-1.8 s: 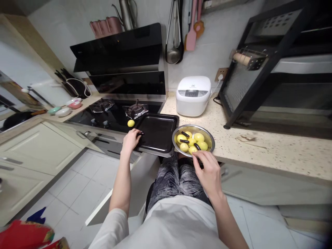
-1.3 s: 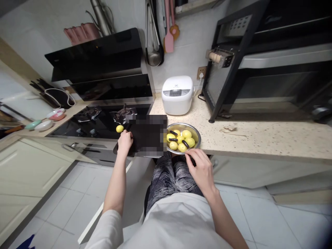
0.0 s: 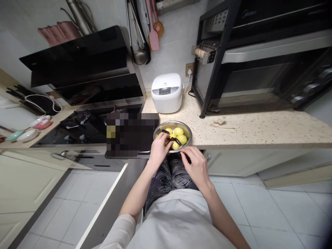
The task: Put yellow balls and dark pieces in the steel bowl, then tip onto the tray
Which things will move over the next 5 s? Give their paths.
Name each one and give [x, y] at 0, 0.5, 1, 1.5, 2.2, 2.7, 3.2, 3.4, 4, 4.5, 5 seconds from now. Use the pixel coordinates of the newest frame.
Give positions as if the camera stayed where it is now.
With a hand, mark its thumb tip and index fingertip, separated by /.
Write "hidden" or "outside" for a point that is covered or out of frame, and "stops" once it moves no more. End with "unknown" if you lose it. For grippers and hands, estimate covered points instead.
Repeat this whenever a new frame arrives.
dark oblong piece: hidden hidden [121, 141] [139, 139] [167, 135] stops
left hand: [171, 141]/[171, 140] [131, 140]/[132, 140] [118, 144]/[124, 140] [129, 137]/[132, 136] [168, 136]/[171, 134] [161, 134]/[165, 133] [113, 143]/[117, 141] [103, 147]/[108, 145] [106, 147]/[110, 145] [127, 145]/[131, 143] [134, 145]/[137, 142]
right hand: [183, 152]/[179, 153] [181, 153]/[178, 154] [175, 155]/[172, 156] [178, 155]/[174, 156] [182, 154]/[178, 155] [182, 154]/[178, 155] [146, 155]/[144, 158] [132, 150]/[129, 150] [124, 144]/[122, 144] [172, 126]/[170, 125] [175, 127]/[173, 126]

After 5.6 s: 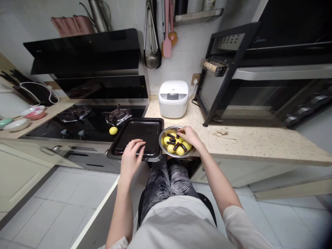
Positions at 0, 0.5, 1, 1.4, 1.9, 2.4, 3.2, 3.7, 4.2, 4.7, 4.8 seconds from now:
dark oblong piece: hidden hidden hidden [124, 149] [150, 141] [187, 135] [184, 138] stops
dark oblong piece: hidden hidden hidden hidden hidden [122, 145] [156, 147] [177, 146] [183, 133] stops
left hand: [143, 147]/[146, 144] [116, 148]/[120, 144] [117, 150]/[122, 149] [117, 150]/[123, 148] [121, 150]/[125, 146] [122, 146]/[126, 144] [159, 147]/[162, 144] [174, 149]/[177, 148] [167, 150]/[170, 146] stops
right hand: [178, 134]/[177, 134] [171, 136]/[169, 137] [130, 153]/[128, 151] [124, 154]/[124, 152] [154, 143]/[154, 143] [191, 137]/[189, 136] [190, 137]/[186, 137] [178, 148]/[174, 145] [188, 133]/[184, 134] [186, 135]/[180, 134] [185, 135]/[179, 134]

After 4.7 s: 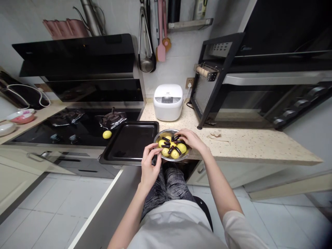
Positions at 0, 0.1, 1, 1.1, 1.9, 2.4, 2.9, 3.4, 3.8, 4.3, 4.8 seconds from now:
left hand: [160, 154]/[163, 151] [160, 154]/[163, 150] [162, 158]/[166, 153] [164, 159]/[167, 153] [171, 153]/[172, 141] [172, 153]/[172, 142] [170, 149]/[171, 143] [169, 143]/[171, 141] [169, 141]/[170, 140] [169, 144]/[169, 144] [126, 143]/[126, 144]
right hand: [180, 137]/[174, 137] [180, 138]/[174, 137] [195, 158]/[189, 157] [194, 159]/[188, 158] [196, 159]/[189, 158] [179, 142]/[175, 137] [172, 150]/[171, 142] [177, 153]/[172, 141] [179, 152]/[176, 148] [183, 154]/[180, 154] [186, 151]/[179, 154]

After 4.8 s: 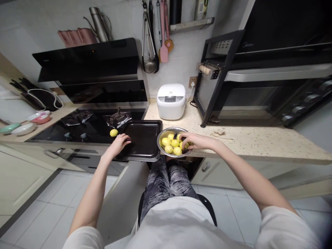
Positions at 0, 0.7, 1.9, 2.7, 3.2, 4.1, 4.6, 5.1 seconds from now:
steel bowl: [173, 142] [173, 142] [173, 142] [173, 142] [173, 142] [175, 141] [171, 130] [151, 124]
left hand: [132, 140]/[131, 141] [126, 150]/[126, 148] [120, 156]/[122, 151] [141, 152]/[141, 142] [143, 149]/[146, 151] [155, 155]/[157, 151] [151, 143]/[149, 132] [161, 132]/[146, 120]
right hand: [189, 148]/[182, 151] [185, 148]/[182, 152] [135, 151]/[133, 150] [177, 136]/[174, 135] [166, 137]/[166, 135] [186, 137]/[192, 142] [184, 126]/[183, 132] [157, 118]/[160, 119]

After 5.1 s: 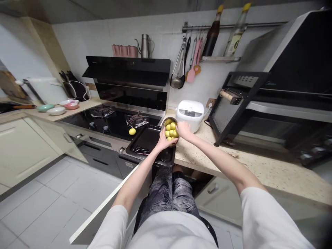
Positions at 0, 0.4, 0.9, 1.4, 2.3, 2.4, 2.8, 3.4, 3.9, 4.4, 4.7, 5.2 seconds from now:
steel bowl: [170, 131] [166, 128] [165, 129] [174, 123] [192, 155] stops
yellow ball: hidden hidden hidden [158, 136] [185, 150] [187, 150] [198, 149] [203, 154] [205, 158] stops
yellow ball: hidden hidden hidden [168, 143] [168, 143] [168, 143] [168, 143] [168, 143] [168, 143] [168, 143] [169, 143] [188, 155]
left hand: [177, 140]/[165, 127] [174, 138]/[161, 127] [170, 143]/[161, 132] [169, 147]/[161, 135] [179, 156]/[174, 149] [180, 158]/[175, 150] [190, 157]/[187, 150] [192, 160]/[194, 154] [193, 162]/[195, 156] [167, 146]/[171, 142] [167, 147]/[170, 143] [187, 159]/[191, 155]
right hand: [177, 127]/[178, 128] [173, 125]/[173, 120] [171, 130]/[170, 120] [181, 126]/[182, 114] [204, 159]/[208, 165] [203, 159]/[207, 165] [205, 157]/[203, 159] [195, 171]/[192, 162] [199, 172]/[194, 163] [201, 173]/[192, 168] [199, 173]/[191, 169] [196, 173]/[192, 167]

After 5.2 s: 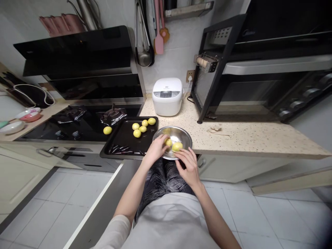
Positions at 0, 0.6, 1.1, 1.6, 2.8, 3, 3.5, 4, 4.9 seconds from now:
yellow ball: [177, 147] [176, 146] [176, 138] stops
yellow ball: [137, 133] [137, 133] [137, 133] [137, 133] [170, 145] [176, 143] [179, 147] stops
yellow ball: [143, 129] [143, 129] [143, 129] [143, 129] [143, 129] [143, 129] [143, 129] [143, 129] [158, 133]
left hand: [168, 146]/[172, 141] [169, 145]/[172, 140] [169, 140]/[170, 137] [152, 134]/[155, 129] [173, 149]/[170, 140] [171, 153]/[168, 143] [169, 159]/[170, 151] [161, 146]/[163, 140] [159, 138]/[158, 133]
right hand: [177, 159]/[172, 155] [174, 147]/[176, 144] [179, 141]/[175, 135] [182, 141]/[180, 136] [172, 150]/[168, 140] [176, 148]/[176, 140] [179, 148]/[179, 145] [184, 144]/[181, 142] [181, 142]/[178, 142]

